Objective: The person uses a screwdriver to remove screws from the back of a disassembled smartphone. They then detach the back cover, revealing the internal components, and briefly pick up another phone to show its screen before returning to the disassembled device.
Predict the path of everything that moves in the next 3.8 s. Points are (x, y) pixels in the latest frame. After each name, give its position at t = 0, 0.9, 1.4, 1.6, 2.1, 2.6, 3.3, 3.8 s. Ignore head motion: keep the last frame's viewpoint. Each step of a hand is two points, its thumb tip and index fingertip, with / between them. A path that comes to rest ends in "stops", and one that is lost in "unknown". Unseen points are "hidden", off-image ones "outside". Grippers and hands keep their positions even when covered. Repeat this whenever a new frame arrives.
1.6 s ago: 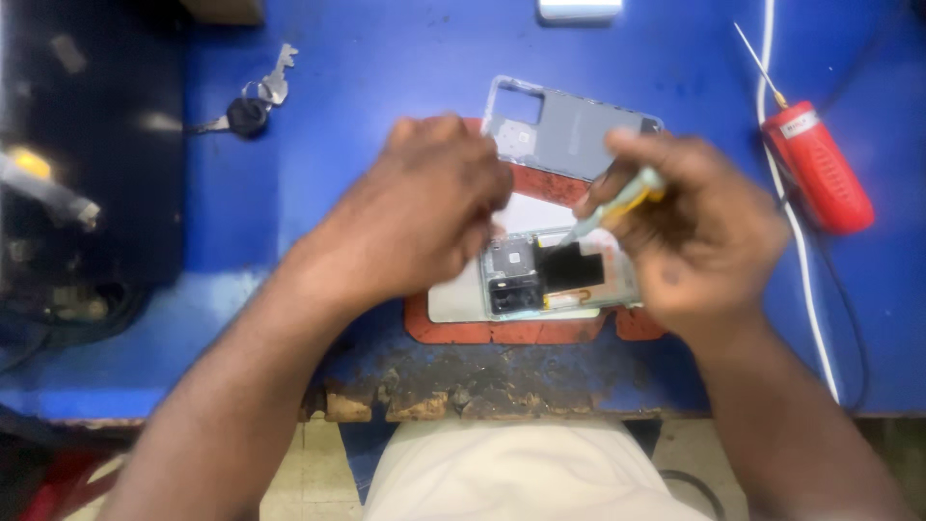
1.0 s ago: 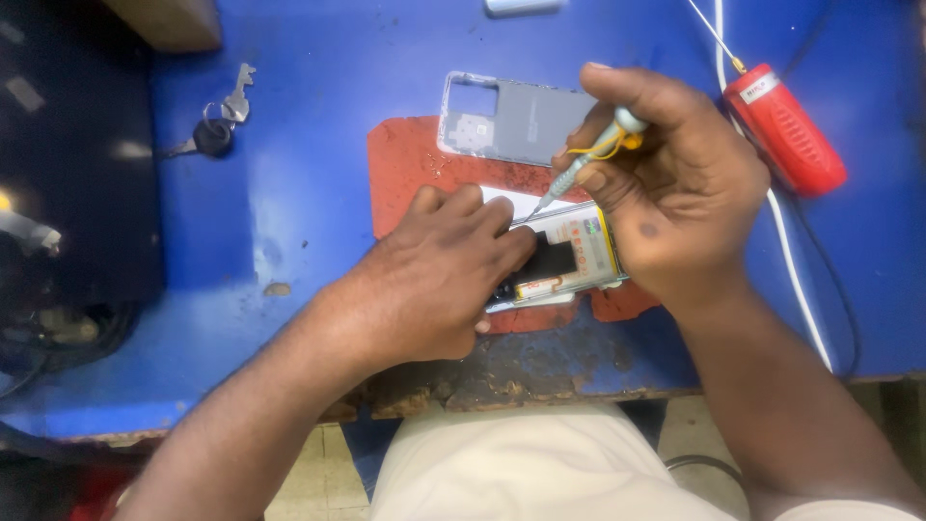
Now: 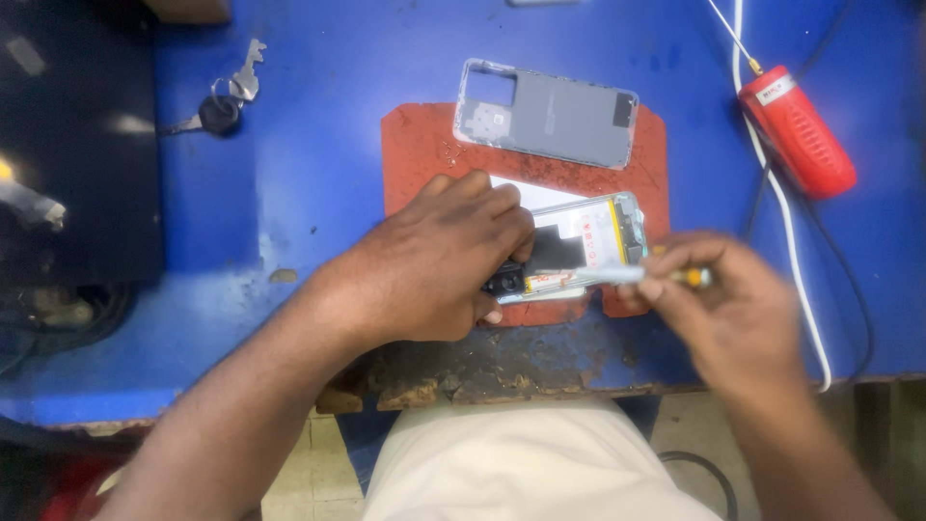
pale green screwdriver with yellow band: (619, 275) (580, 311) (577, 311) (578, 310) (576, 310) stops
opened smartphone with exposed battery: (564, 250) (569, 247) (572, 246) (574, 246) (577, 245) stops
left hand: (490, 321)/(516, 256) (495, 326)/(524, 244) (492, 321)/(528, 237) (491, 321)/(527, 242) (492, 326)/(527, 242) (495, 309)/(552, 241) (495, 320)/(518, 260) (494, 313)/(520, 274)
right hand: (647, 280)/(654, 265) (589, 329)/(589, 295) (582, 324)/(576, 296) stops

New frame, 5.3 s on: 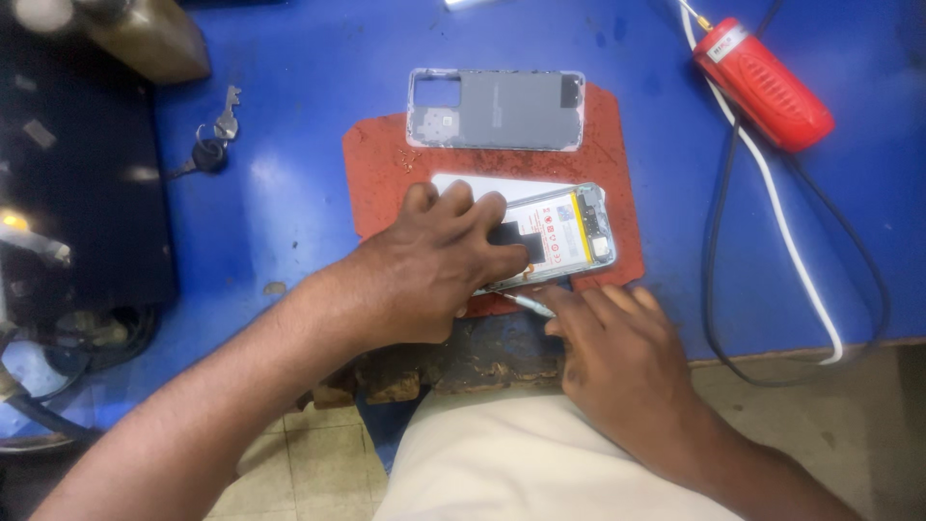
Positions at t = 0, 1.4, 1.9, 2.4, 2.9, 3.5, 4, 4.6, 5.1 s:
pale green screwdriver with yellow band: (535, 307) (519, 308) (515, 310) (515, 305) (581, 295) (641, 256) (639, 253) (605, 239) (494, 275)
opened smartphone with exposed battery: (532, 236) (529, 237) (534, 240) (533, 238) (522, 257) stops
small black camera lens cover: hidden hidden hidden hidden (409, 288) (376, 313) (362, 308) hidden hidden
left hand: (455, 296)/(522, 266) (449, 297)/(520, 261) (453, 295)/(523, 264) (467, 307)/(489, 263) (420, 273)/(428, 257) (407, 323)/(405, 274) (391, 316)/(375, 273) (361, 103)/(309, 55) (356, 115)/(321, 101)
right hand: (577, 337)/(548, 292) (519, 334)/(526, 302) (514, 325)/(528, 307) (516, 322)/(530, 308) (569, 304)/(582, 279) (641, 268)/(704, 244) (642, 266)/(702, 242) (601, 251)/(654, 227) (491, 279)/(505, 242)

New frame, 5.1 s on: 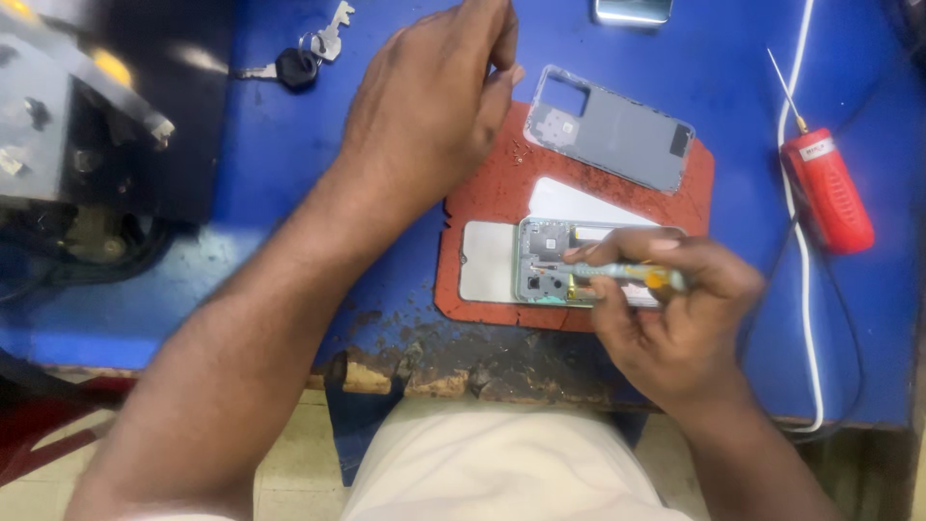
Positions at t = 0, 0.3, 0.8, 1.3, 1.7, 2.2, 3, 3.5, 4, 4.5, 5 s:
pale green screwdriver with yellow band: (615, 271) (605, 270) (573, 264) (573, 259) (569, 256) (574, 263) (626, 255) (609, 268) (604, 279) (598, 290) (589, 265)
left hand: (513, 69)/(500, 39) (511, 72)/(509, 48) (517, 155)/(533, 125) (517, 219)/(520, 201) (524, 223)/(523, 197) (521, 225)/(518, 198) (553, 280)/(571, 247) (530, 144)/(521, 139) (532, 152)/(535, 135) (537, 205)/(541, 200) (534, 249)/(543, 232)
right hand: (596, 274)/(657, 242) (582, 284)/(619, 247) (546, 302)/(557, 272) (580, 255)/(569, 229) (571, 267)/(573, 217) (586, 255)/(569, 233) (618, 263)/(656, 208) (589, 273)/(614, 226) (558, 300)/(557, 272) (599, 273)/(585, 260) (609, 272)/(593, 240)

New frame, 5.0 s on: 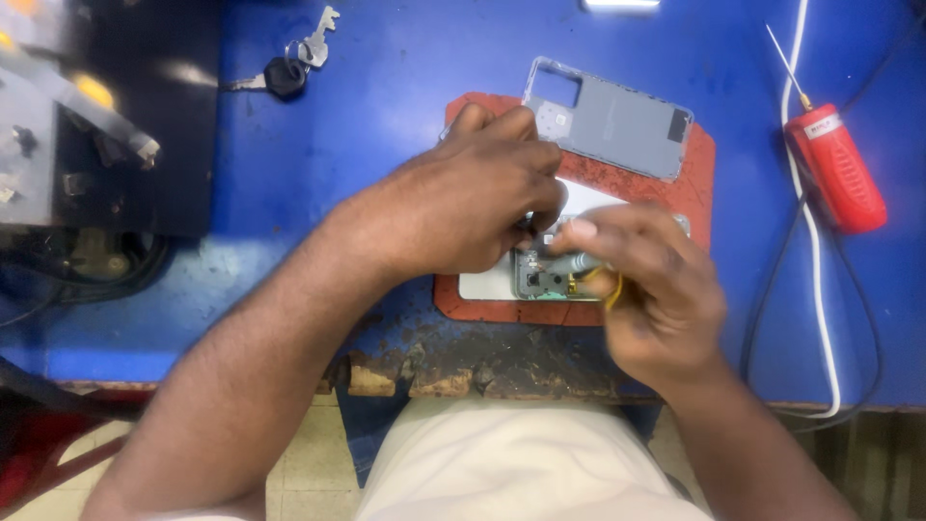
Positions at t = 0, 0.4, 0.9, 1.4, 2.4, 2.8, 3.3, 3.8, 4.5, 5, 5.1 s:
pale green screwdriver with yellow band: (582, 262) (585, 262) (601, 271) (644, 251) (604, 258) (603, 248) (604, 252) (608, 252) (651, 271) (597, 286) (595, 285)
left hand: (527, 247)/(536, 229) (526, 246)/(532, 228) (530, 252)/(529, 234) (524, 197)/(514, 186) (508, 142)/(507, 132) (540, 205)/(550, 192) (552, 255)/(549, 237) (549, 259)/(550, 236) (548, 230)/(544, 225) (513, 151)/(515, 139) (514, 153)/(518, 140)
right hand: (603, 268)/(583, 237) (599, 275)/(581, 232) (602, 271)/(599, 233) (638, 246)/(674, 202) (607, 255)/(611, 234) (616, 256)/(620, 211) (627, 247)/(619, 219) (616, 258)/(623, 219) (638, 268)/(677, 224) (578, 279)/(590, 244) (575, 280)/(589, 245)

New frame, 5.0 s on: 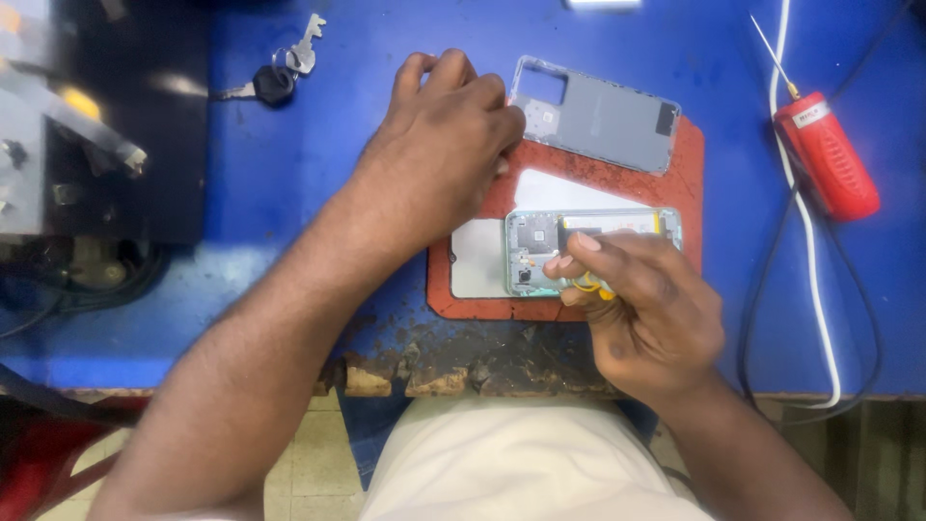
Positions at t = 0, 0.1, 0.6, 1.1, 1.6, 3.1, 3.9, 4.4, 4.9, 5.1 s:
pale green screwdriver with yellow band: (587, 282) (586, 282) (578, 286) (570, 290) (562, 294) (590, 290) (596, 294) (574, 310) stops
left hand: (504, 152)/(506, 140) (506, 154)/(509, 141) (518, 230)/(559, 162) (521, 236)/(561, 160) (527, 242)/(558, 157) (516, 216)/(533, 191) (494, 139)/(500, 142) (487, 135)/(489, 133) (518, 158)/(518, 150) (521, 236)/(532, 220)
right hand: (571, 276)/(578, 241) (567, 278)/(577, 242) (541, 287)/(523, 278) (552, 302)/(507, 302) (552, 281)/(518, 273) (596, 278)/(583, 251) (584, 284)/(592, 257) (573, 330)/(551, 332) (579, 301)/(558, 297) (579, 290)/(561, 280)

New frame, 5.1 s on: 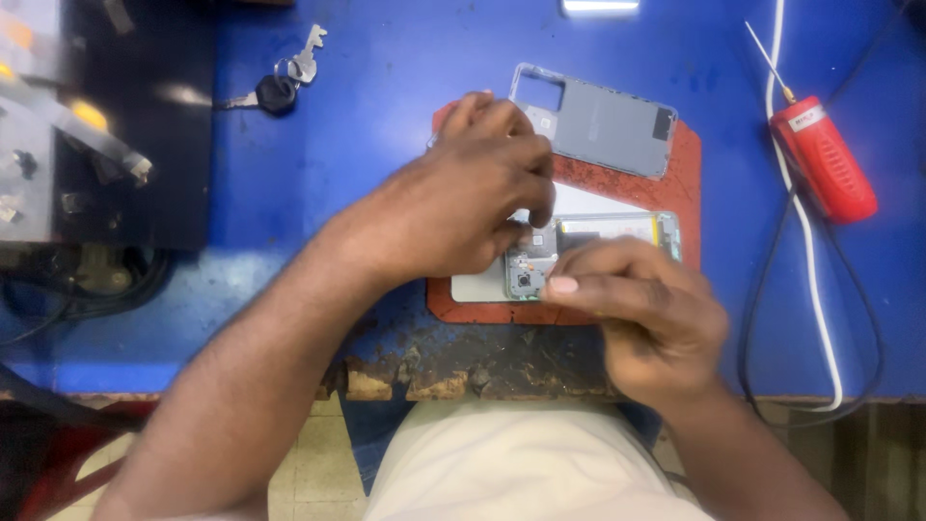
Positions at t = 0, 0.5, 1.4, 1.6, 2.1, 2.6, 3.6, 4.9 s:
pale green screwdriver with yellow band: (573, 306) (573, 302) (609, 293) (627, 283) (622, 288) (595, 290) (599, 245) (608, 300)
left hand: (521, 240)/(531, 224) (520, 256)/(529, 231) (530, 271)/(553, 244) (538, 302)/(551, 276) (489, 158)/(493, 148) (490, 147)/(492, 129) (535, 225)/(534, 219) (534, 238)/(532, 223)
right hand: (577, 292)/(559, 282) (572, 296)/(555, 278) (593, 290)/(607, 257) (622, 287)/(647, 250) (610, 287)/(624, 248) (601, 305)/(586, 298) (615, 237)/(588, 223) (586, 302)/(590, 263)

